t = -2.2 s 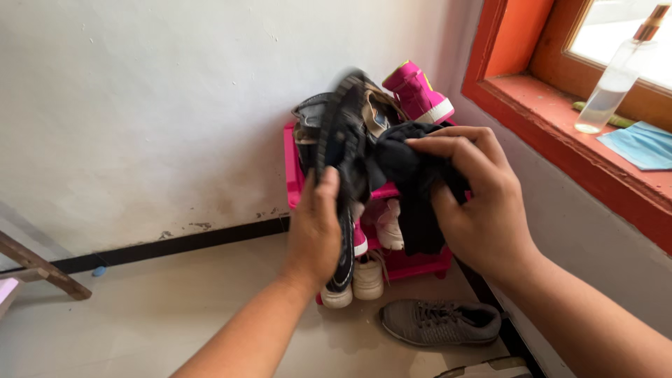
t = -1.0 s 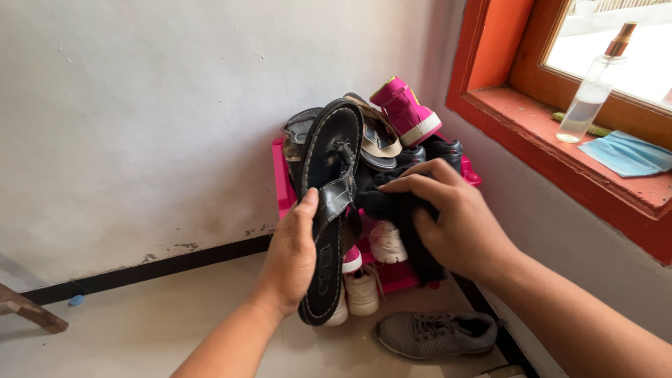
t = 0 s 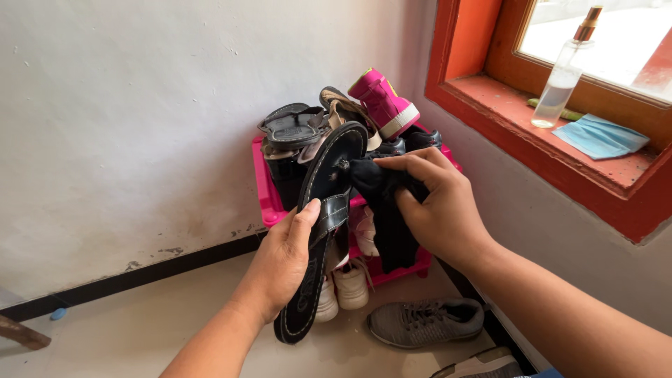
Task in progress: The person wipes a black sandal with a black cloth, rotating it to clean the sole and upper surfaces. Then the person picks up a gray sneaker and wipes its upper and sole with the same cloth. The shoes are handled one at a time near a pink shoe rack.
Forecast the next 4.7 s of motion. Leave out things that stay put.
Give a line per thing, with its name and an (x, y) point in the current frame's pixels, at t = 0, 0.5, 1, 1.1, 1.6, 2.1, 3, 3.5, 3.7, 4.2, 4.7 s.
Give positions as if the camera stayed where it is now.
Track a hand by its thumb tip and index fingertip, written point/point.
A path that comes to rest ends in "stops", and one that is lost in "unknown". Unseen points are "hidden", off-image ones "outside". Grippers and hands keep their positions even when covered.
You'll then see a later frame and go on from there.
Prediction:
black sandal: (326, 226) (324, 207) (331, 196) (338, 205) (280, 211) (264, 228) (276, 245) (275, 232) (271, 219) (273, 199) (282, 210)
black cloth: (386, 202) (392, 164) (382, 174) (380, 178) (319, 218) (350, 195) (357, 192) (394, 199) (377, 188) (294, 228) (374, 177)
left hand: (311, 204)/(329, 222) (320, 200)/(318, 190) (338, 199)/(320, 168) (357, 214)/(335, 169) (313, 227)/(267, 148) (309, 256)/(247, 150) (314, 276)/(330, 196) (325, 272)/(272, 161) (316, 251)/(219, 144) (296, 226)/(197, 151) (311, 228)/(224, 158)
right hand: (402, 189)/(382, 162) (420, 173)/(393, 138) (412, 208)/(373, 178) (404, 205)/(365, 183) (355, 246)/(308, 223) (376, 198)/(339, 171) (371, 197)/(340, 168) (410, 184)/(380, 157) (396, 184)/(374, 149) (317, 268)/(283, 234) (381, 181)/(398, 149)

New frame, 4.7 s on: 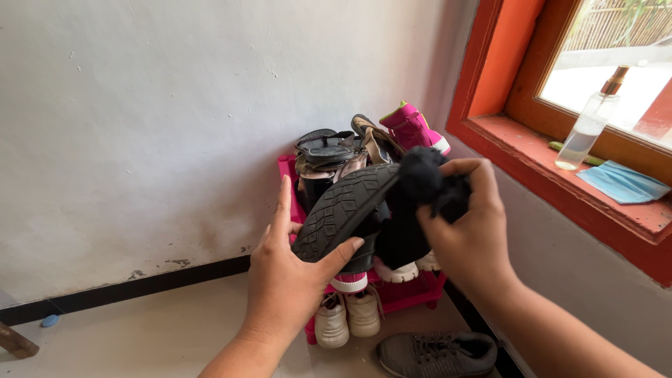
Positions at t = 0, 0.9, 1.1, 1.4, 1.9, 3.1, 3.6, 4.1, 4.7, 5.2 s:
black sandal: (331, 223) (330, 210) (346, 215) (342, 214) (346, 225) (345, 265) (360, 251) (354, 244) (345, 243) (342, 248)
black cloth: (418, 200) (416, 206) (391, 233) (408, 221) (415, 199) (390, 197) (446, 177) (423, 180) (408, 217) (410, 221)
left hand: (359, 242)/(280, 169) (340, 223)/(267, 170) (347, 220)/(306, 181) (339, 220)/(312, 189) (335, 211)/(353, 224) (352, 228)/(361, 236) (359, 236)/(363, 238) (351, 232)/(358, 239) (357, 245)/(354, 238) (358, 248)/(350, 240)
right hand: (425, 204)/(444, 175) (431, 207)/(423, 175) (394, 231)/(386, 198) (416, 216)/(406, 185) (426, 194)/(419, 161) (413, 229)/(384, 202) (470, 187)/(458, 149) (438, 204)/(427, 173) (418, 221)/(409, 190) (416, 204)/(409, 183)

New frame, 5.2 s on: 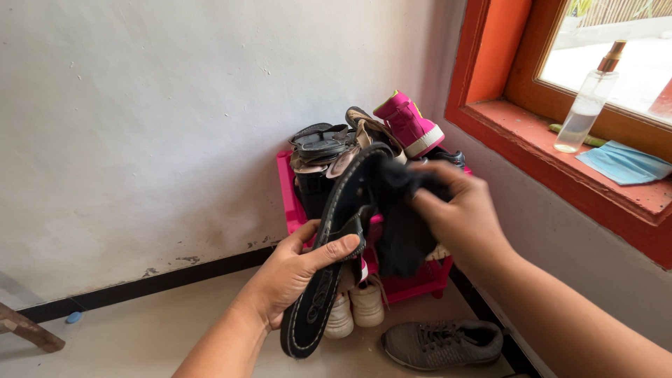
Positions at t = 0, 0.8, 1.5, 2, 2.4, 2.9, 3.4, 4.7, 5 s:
black sandal: (336, 239) (345, 238) (341, 241) (339, 244) (343, 240) (344, 241) (345, 240) (339, 244) (330, 253)
black cloth: (404, 210) (419, 185) (389, 214) (387, 217) (414, 195) (415, 195) (429, 186) (408, 213) (392, 231)
left hand: (349, 239)/(345, 232) (362, 253)/(349, 232) (362, 256)/(349, 234) (362, 254)/(350, 233) (364, 256)/(349, 235) (364, 254)/(350, 234) (362, 249)/(348, 229) (335, 264)/(368, 189) (340, 249)/(394, 208)
right hand: (409, 193)/(402, 172) (423, 190)/(411, 160) (397, 224)/(378, 201) (397, 221)/(378, 198) (425, 187)/(412, 162) (426, 184)/(415, 161) (446, 171)/(441, 146) (419, 202)/(400, 174) (400, 223)/(381, 198)

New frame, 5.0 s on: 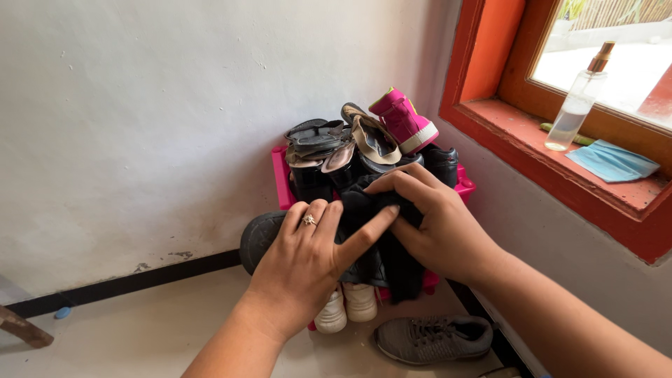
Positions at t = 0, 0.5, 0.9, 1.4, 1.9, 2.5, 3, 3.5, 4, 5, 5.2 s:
black sandal: (326, 247) (324, 244) (330, 238) (333, 217) (336, 207) (331, 207) (331, 204) (330, 205) (325, 203) (292, 190) (272, 192)
black cloth: (386, 226) (394, 223) (422, 218) (427, 190) (428, 174) (377, 202) (396, 188) (380, 194) (380, 199) (355, 261) (350, 273)
left hand: (335, 244)/(389, 203) (338, 239)/(389, 205) (329, 233)/(383, 199) (356, 242)/(305, 159) (361, 232)/(293, 159) (357, 228)/(287, 170) (357, 227)/(284, 179) (351, 222)/(286, 177) (338, 204)/(298, 191) (275, 174)/(292, 185) (248, 175)/(272, 188)
right hand: (395, 218)/(376, 194) (401, 213)/(384, 184) (419, 203)/(411, 175) (438, 179)/(436, 159) (429, 183)/(453, 164) (386, 241)/(387, 206) (400, 211)/(407, 185) (390, 224)/(395, 201) (395, 231)/(388, 190) (368, 278)/(337, 239) (362, 286)/(332, 251)

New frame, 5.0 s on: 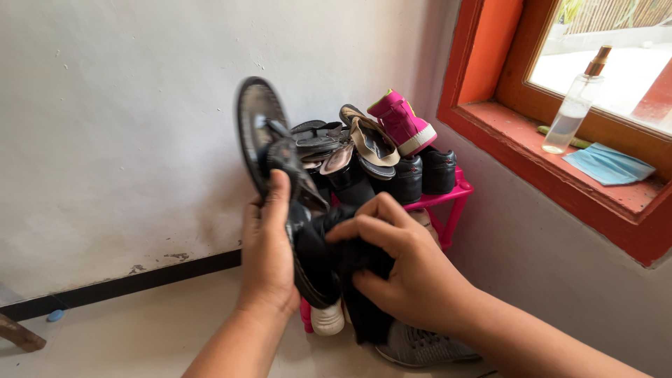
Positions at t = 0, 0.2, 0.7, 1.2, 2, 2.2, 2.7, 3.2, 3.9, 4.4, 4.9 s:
black sandal: (290, 189) (270, 191) (303, 200) (278, 196) (308, 205) (326, 206) (317, 208) (344, 221) (350, 239) (344, 228) (339, 220)
black cloth: (352, 260) (347, 273) (352, 263) (352, 272) (365, 242) (366, 248) (388, 227) (398, 211) (410, 192) (399, 208) (387, 244)
left hand: (272, 173)/(290, 184) (245, 174)/(270, 187) (284, 186)/(312, 183) (242, 182)/(278, 188) (302, 192)/(321, 189) (330, 200)/(337, 201) (306, 190)/(330, 191) (347, 209)/(359, 207) (354, 221)/(361, 214) (345, 219)/(350, 221) (336, 206)/(349, 198)
right hand: (365, 278)/(334, 239) (358, 286)/(329, 251) (369, 269)/(341, 230) (362, 276)/(334, 243) (374, 251)/(348, 212) (371, 238)/(355, 197) (396, 229)/(376, 194) (410, 198)/(394, 171) (427, 179)/(424, 154) (412, 194)/(404, 168) (389, 232)/(384, 206)

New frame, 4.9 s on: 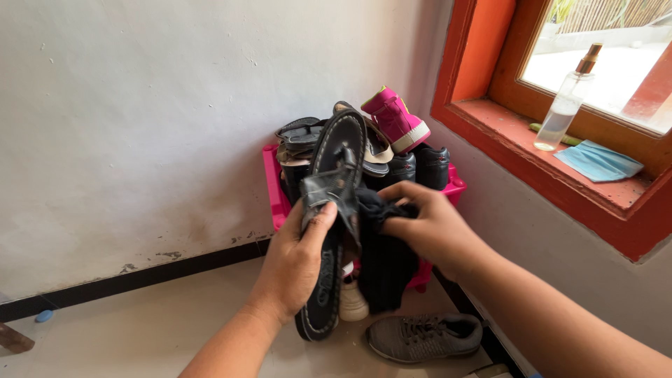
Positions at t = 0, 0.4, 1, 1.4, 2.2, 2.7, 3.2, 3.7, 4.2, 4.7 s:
black sandal: (332, 218) (342, 242) (338, 227) (337, 235) (328, 232) (326, 224) (331, 222) (337, 230) (335, 234) (327, 221)
black cloth: (380, 242) (407, 187) (393, 213) (405, 189) (392, 206) (362, 209) (368, 201) (401, 183) (409, 183) (378, 236)
left hand: (329, 204)/(342, 195) (350, 226)/(351, 218) (345, 222)/(340, 229) (327, 194)/(338, 198) (330, 210)/(337, 227) (348, 242)/(320, 209) (355, 242)/(325, 208) (366, 250)/(335, 212) (369, 237)/(339, 216) (357, 223)/(338, 211)
right hand: (382, 229)/(376, 204) (423, 173)/(423, 154) (403, 197)/(398, 177) (420, 188)/(411, 154) (407, 208)/(388, 179) (377, 253)/(344, 214) (390, 231)/(357, 204) (414, 189)/(397, 160) (429, 177)/(412, 150) (386, 225)/(376, 203)

